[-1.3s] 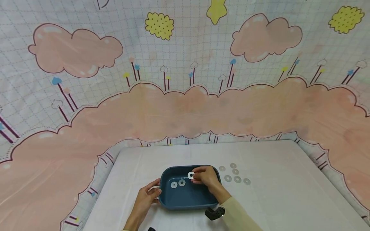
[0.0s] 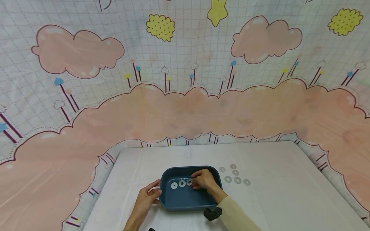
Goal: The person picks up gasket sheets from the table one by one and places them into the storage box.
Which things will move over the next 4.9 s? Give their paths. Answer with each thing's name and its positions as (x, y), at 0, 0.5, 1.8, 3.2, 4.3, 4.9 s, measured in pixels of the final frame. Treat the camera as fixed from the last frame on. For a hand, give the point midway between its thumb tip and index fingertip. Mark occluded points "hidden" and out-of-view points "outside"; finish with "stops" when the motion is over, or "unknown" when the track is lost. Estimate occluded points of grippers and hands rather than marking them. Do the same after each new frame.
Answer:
right hand: (188, 179) (188, 176) (213, 170) (237, 168) (245, 179) (243, 183)

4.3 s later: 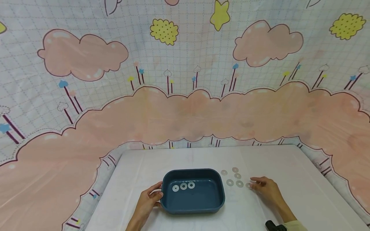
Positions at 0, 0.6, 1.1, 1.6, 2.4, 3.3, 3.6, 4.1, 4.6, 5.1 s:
silver ring gasket: (249, 185) (249, 185) (249, 186) (250, 186) (246, 181) (231, 177) (226, 176) (214, 174) (202, 175) (190, 179)
right hand: (247, 182) (245, 186) (246, 186) (248, 185) (243, 177) (229, 173) (224, 173) (213, 172) (200, 173) (187, 177)

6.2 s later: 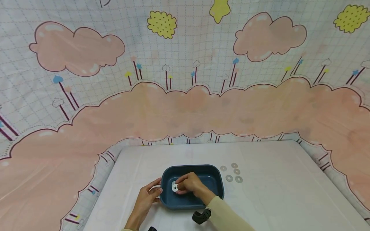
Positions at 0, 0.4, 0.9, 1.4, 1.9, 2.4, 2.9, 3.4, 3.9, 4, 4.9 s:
right hand: (172, 185) (173, 188) (173, 189) (175, 186) (181, 179) (189, 173) (204, 169) (215, 165) (226, 165) (228, 165) (235, 163)

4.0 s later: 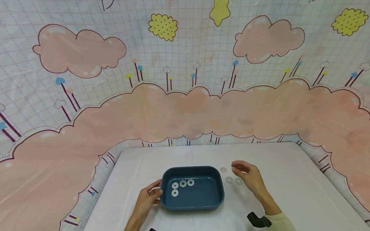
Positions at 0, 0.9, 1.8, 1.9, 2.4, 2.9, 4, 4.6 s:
right hand: (228, 166) (236, 165) (232, 167) stops

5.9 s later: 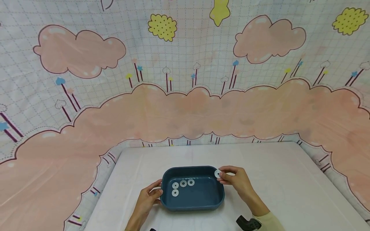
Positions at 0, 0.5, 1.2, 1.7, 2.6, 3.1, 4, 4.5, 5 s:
silver ring gasket: (218, 173) (206, 175) (194, 178) (189, 182) (185, 189) (185, 192) stops
right hand: (216, 171) (204, 172) (191, 176) (186, 179) (182, 187) (183, 189) (184, 184) (190, 178) (203, 174)

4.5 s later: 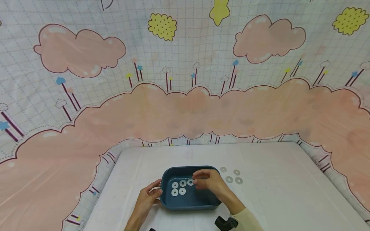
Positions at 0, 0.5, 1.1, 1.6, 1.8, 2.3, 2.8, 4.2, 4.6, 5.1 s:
right hand: (189, 178) (202, 174) (222, 169) (232, 170) (234, 169) (236, 170) (235, 170) (234, 172) (235, 173) (237, 171)

